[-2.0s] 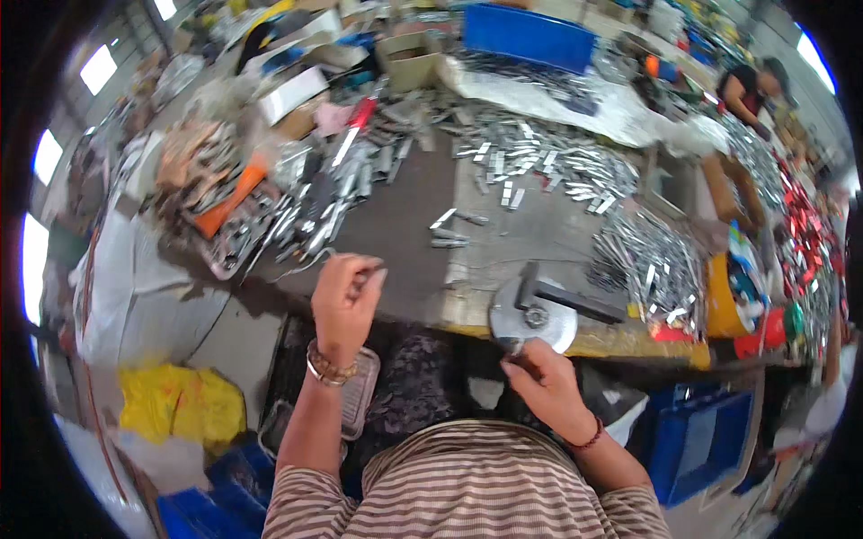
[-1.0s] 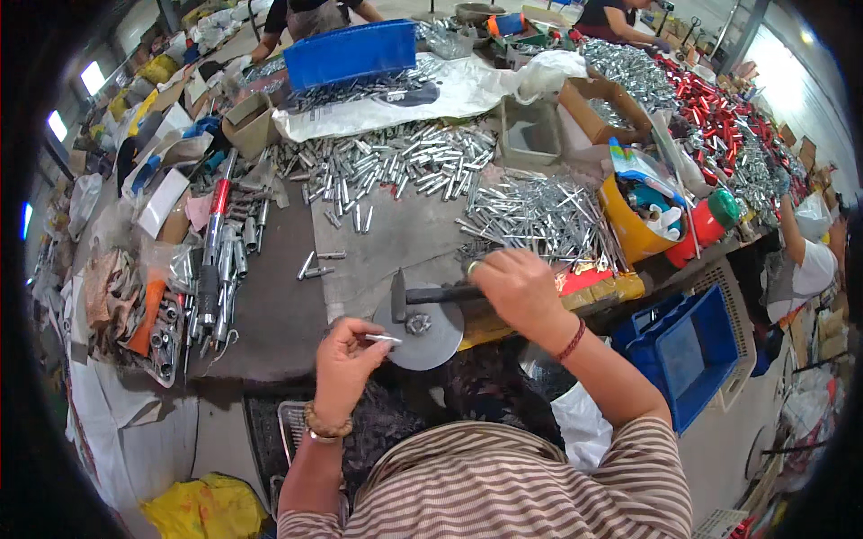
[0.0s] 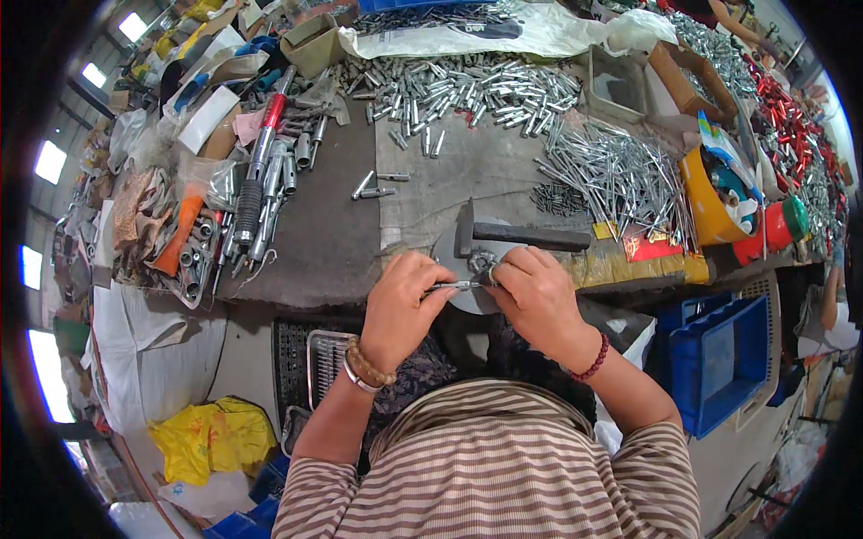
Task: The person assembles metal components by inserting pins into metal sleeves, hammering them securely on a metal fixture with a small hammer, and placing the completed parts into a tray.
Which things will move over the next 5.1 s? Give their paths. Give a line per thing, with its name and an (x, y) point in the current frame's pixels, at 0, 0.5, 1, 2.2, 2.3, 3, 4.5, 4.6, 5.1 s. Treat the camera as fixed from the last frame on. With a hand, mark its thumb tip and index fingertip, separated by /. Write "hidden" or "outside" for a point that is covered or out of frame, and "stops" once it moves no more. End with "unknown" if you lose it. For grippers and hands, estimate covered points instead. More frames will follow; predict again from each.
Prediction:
silver metal sleeve: (454, 286) (460, 287) (459, 289) (460, 286) (462, 288) (462, 287) (465, 286) (466, 290) (403, 299)
long thin metal pin: (480, 284) (481, 285) (500, 286) (474, 286) (475, 288) (503, 284) (487, 322) (484, 326) (430, 336)
left hand: (450, 292)/(447, 281) (451, 295)/(449, 282) (451, 296)/(450, 285) (453, 292)/(453, 284) (453, 292)/(453, 285) (456, 292)/(453, 283) (447, 309)/(438, 281) (452, 309)/(440, 276) (412, 319)/(388, 293)
right hand: (496, 290)/(498, 279) (492, 288)/(495, 278) (543, 237)/(554, 229) (484, 288)/(487, 275) (483, 291)/(484, 276) (544, 276)/(539, 254) (498, 343)/(513, 329) (495, 350)/(506, 335) (500, 325)/(502, 310)

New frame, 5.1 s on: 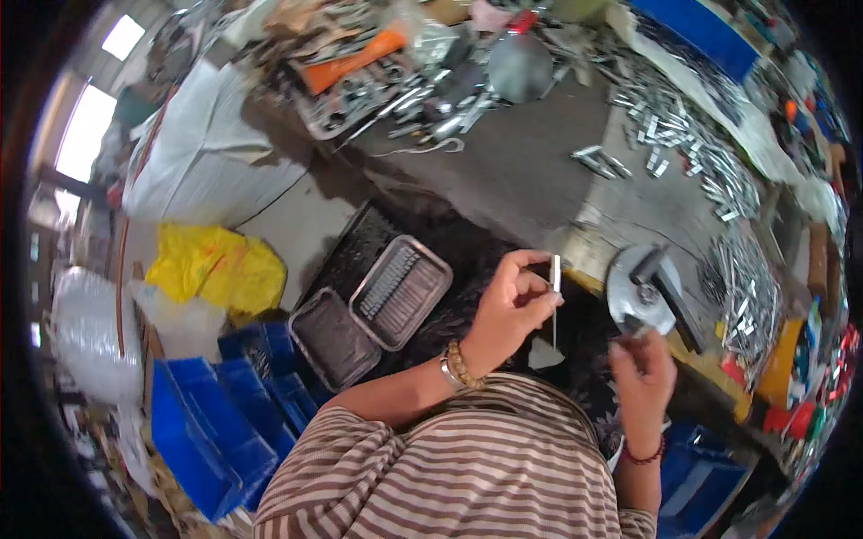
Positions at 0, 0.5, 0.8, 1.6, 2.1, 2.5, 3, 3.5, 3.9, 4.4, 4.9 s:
silver metal sleeve: (556, 274) (405, 274) (409, 262) hidden hidden hidden hidden hidden hidden hidden hidden
silver metal sleeve: (597, 167) (597, 167) (597, 167) hidden hidden hidden hidden (608, 218) (611, 226) (621, 232) (627, 283)
silver metal sleeve: (615, 164) (615, 164) (615, 164) (615, 164) (615, 164) (613, 174) (651, 230) stops
long thin metal pin: hidden hidden hidden hidden hidden hidden hidden hidden hidden (721, 318) (650, 299)
left hand: (552, 297)/(539, 258) (415, 274)/(404, 267) (416, 265)/(407, 256) (479, 170)/(478, 156) (565, 171)/(568, 144) (573, 173)/(570, 154) (593, 222)/(594, 206) (583, 228)/(589, 212) (588, 234)/(592, 222) (607, 249)/(613, 231) (603, 289)/(610, 277)
right hand: (615, 350)/(624, 338) (673, 322)/(671, 309) (673, 325)/(672, 312) (644, 326)/(639, 322) (812, 220)/(810, 221) (817, 195)/(813, 193) (700, 287)/(701, 285) (694, 343)/(698, 349) (721, 304)/(734, 301) (716, 322)/(725, 317) (655, 325)/(660, 324)

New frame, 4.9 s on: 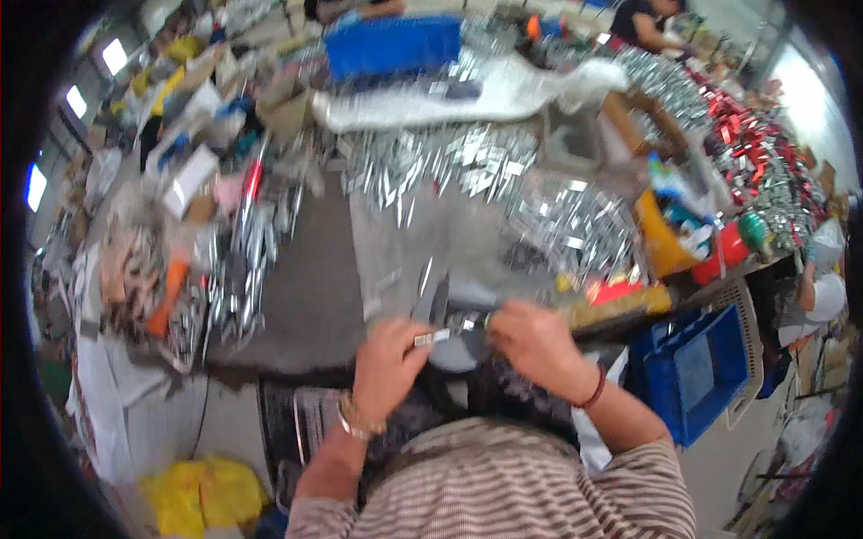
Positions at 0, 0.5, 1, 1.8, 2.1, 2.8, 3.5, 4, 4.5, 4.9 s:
small hammer with dark handle: (475, 302) (475, 302) (475, 302) (475, 302) (475, 302) (475, 302) (475, 307) (488, 358) (481, 347) (478, 316)
long thin metal pin: (472, 325) (460, 347) (456, 347) (472, 347) (476, 343) (452, 349) (477, 345) (476, 341) (472, 348) (469, 353)
right hand: (494, 338)/(497, 333) (479, 352)/(481, 346) (478, 349)/(471, 345) (520, 275)/(523, 266) (522, 275)/(531, 270) (458, 350)/(462, 339) (496, 318)/(493, 302) (514, 374)/(505, 368) (501, 369)/(493, 358) (491, 355)/(492, 342)

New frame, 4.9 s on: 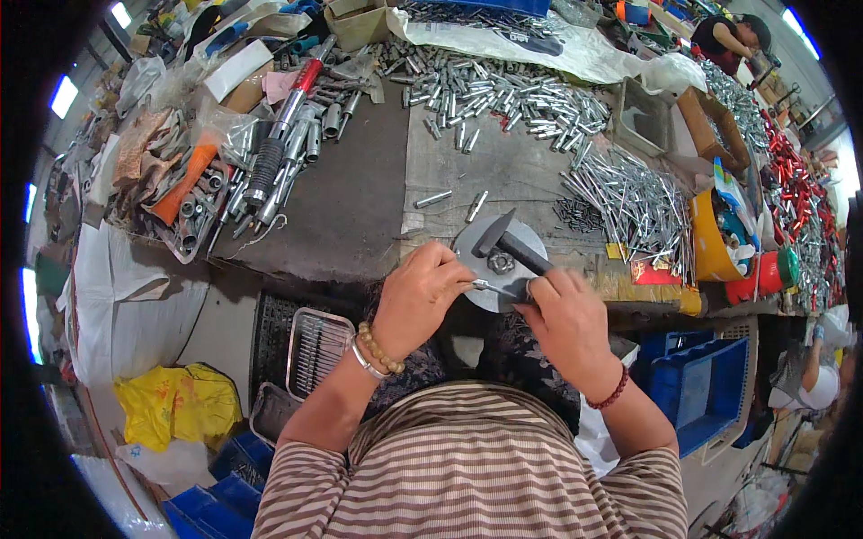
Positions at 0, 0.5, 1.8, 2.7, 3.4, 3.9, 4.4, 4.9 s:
silver metal sleeve: (476, 284) (474, 290) (301, 337) hidden hidden hidden hidden hidden
silver metal sleeve: (433, 199) (433, 199) (433, 199) (428, 186) (462, 267) (472, 273) (474, 273) (476, 280)
long thin metal pin: (507, 294) (485, 329) hidden hidden hidden hidden hidden hidden
left hand: (466, 286)/(468, 274) (464, 305)/(451, 266) (329, 326)/(321, 326) (428, 196)/(426, 181) (464, 274)/(465, 258) (463, 282)/(465, 267) stops
right hand: (529, 301)/(534, 288) (491, 353)/(502, 343) (549, 280)/(542, 269) (582, 237)/(590, 230) (591, 233)/(592, 223) (518, 293)/(523, 284) (519, 291)/(513, 285) (516, 294)/(510, 285)

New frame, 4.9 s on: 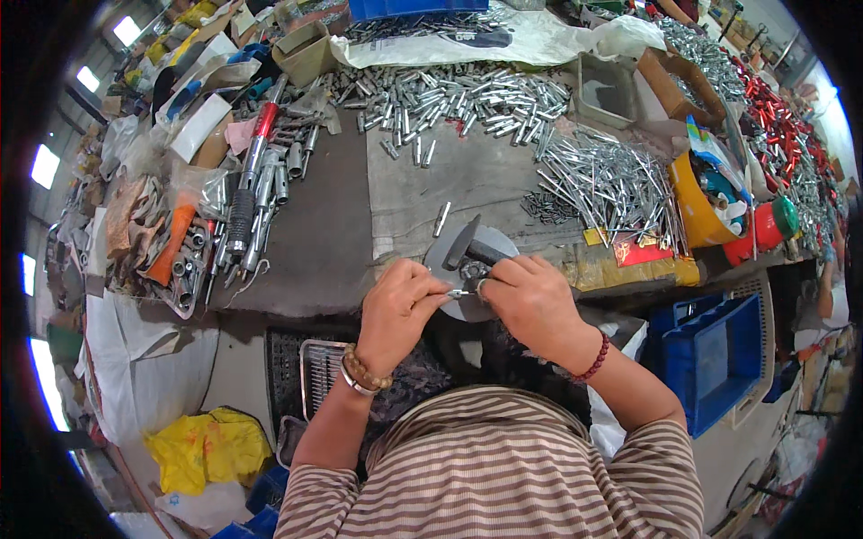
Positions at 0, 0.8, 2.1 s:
small hammer with dark handle: (494, 259) (494, 259) (522, 265)
long thin metal pin: (473, 294) (485, 292) (495, 287)
right hand: (496, 300)/(489, 293) (497, 272)/(509, 259) (534, 285)/(534, 266)

